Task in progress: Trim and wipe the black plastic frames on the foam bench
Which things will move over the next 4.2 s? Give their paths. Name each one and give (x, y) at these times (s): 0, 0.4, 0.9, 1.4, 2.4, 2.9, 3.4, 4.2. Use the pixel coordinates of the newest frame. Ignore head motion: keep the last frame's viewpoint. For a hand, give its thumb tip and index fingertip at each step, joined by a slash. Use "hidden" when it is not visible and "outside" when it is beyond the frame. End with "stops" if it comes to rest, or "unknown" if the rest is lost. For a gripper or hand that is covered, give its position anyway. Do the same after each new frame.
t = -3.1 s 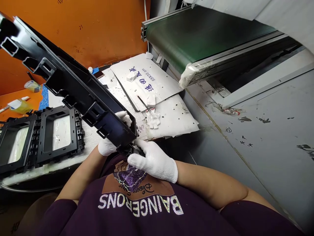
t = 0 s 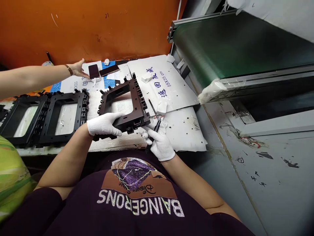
black plastic frame: (123, 105) (121, 107) (121, 115) (117, 117) stops
black trimming knife: (155, 130) (150, 136) (155, 132) (149, 127) (154, 133) stops
left hand: (121, 135)/(127, 118) (122, 136)/(129, 122) (120, 142)/(128, 132) (115, 142)/(123, 137) (106, 112)/(97, 106) (109, 113)/(100, 107) unknown
right hand: (147, 129)/(147, 123) (144, 129)/(144, 128) (149, 136)/(149, 125) (150, 131)/(144, 120) (144, 116)/(143, 115) (151, 109)/(151, 108) (149, 109)/(150, 105) (153, 112)/(151, 111)

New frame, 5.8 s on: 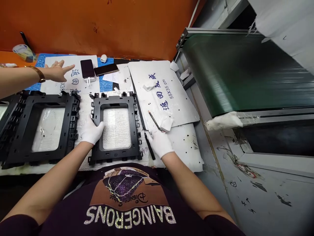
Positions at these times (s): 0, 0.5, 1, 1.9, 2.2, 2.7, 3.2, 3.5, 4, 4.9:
folded white wiping cloth: (167, 123) (167, 123) (167, 123) (167, 123) (167, 123) (167, 123) (166, 120) (117, 100) (118, 102) (120, 102)
right hand: (149, 134)/(150, 136) (153, 142)/(151, 133) (160, 120)/(158, 120) (148, 126)/(145, 125) (149, 142)/(147, 143) (159, 137)/(156, 136) (164, 118)/(167, 117) (121, 105)/(115, 102) (117, 104)/(114, 104) (124, 106)/(120, 105)

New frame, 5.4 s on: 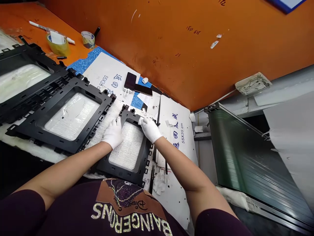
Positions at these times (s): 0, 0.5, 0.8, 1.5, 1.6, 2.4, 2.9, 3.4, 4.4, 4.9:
folded white wiping cloth: (141, 121) (143, 123) (143, 122) (141, 121) (141, 122) (123, 114) (121, 117) (122, 120) (103, 162) (104, 163)
left hand: (119, 133)/(118, 118) (118, 133)/(118, 118) (119, 132)/(118, 117) (119, 132)/(118, 118) (119, 132)/(118, 117) (118, 140)/(110, 127) (118, 138)/(112, 125) (118, 139)/(112, 126) (108, 171)/(104, 147) (107, 170)/(104, 148)
right hand: (142, 124)/(139, 125) (145, 125)/(140, 127) (143, 124)/(139, 126) (141, 124)/(137, 126) (143, 125)/(139, 127) (124, 120)/(122, 115) (124, 124)/(120, 122) (124, 124)/(120, 123) (102, 172)/(99, 165) (102, 173)/(102, 169)

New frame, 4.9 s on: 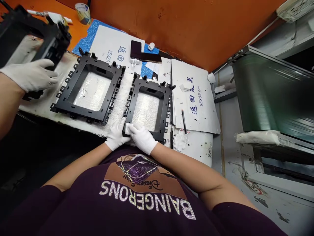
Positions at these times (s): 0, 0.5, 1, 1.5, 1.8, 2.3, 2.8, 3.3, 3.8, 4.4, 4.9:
folded white wiping cloth: (128, 128) (130, 129) (123, 127) (158, 136) (157, 137) (156, 134) (167, 113) (167, 98) (165, 93) (165, 99) (184, 90)
left hand: (131, 136)/(124, 119) (131, 135)/(124, 118) (128, 132)/(124, 117) (144, 140)/(142, 125) (147, 139)/(141, 131) (148, 138)/(139, 131) (153, 140)/(147, 131) (154, 142)/(148, 133) (155, 141)/(149, 133) (155, 141)/(150, 132) (156, 138)/(152, 128)
right hand: (127, 136)/(127, 134) (129, 135)/(127, 133) (123, 133)/(121, 131) (161, 143)/(157, 136) (158, 142)/(152, 137) (159, 139)/(152, 135) (169, 118)/(166, 112) (169, 103)/(166, 97) (168, 99)/(161, 98) (167, 101)/(160, 101) (189, 84)/(177, 82)

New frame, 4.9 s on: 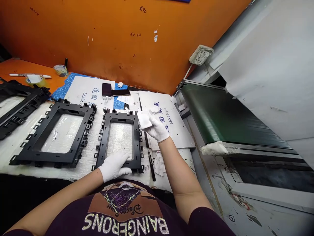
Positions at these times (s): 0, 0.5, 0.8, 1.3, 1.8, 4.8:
folded white wiping cloth: (144, 119) (135, 136) (134, 117) (133, 118) (115, 115) (98, 157)
left hand: (131, 169)/(128, 158) (131, 128)/(130, 124) (111, 137)/(103, 128) (109, 142)/(102, 132) (109, 142)/(103, 134) (107, 161)/(101, 146)
right hand: (146, 115)/(139, 114) (137, 130)/(130, 127) (136, 121)/(134, 117) (137, 122)/(132, 120) (117, 120)/(115, 115) (99, 164)/(95, 159)

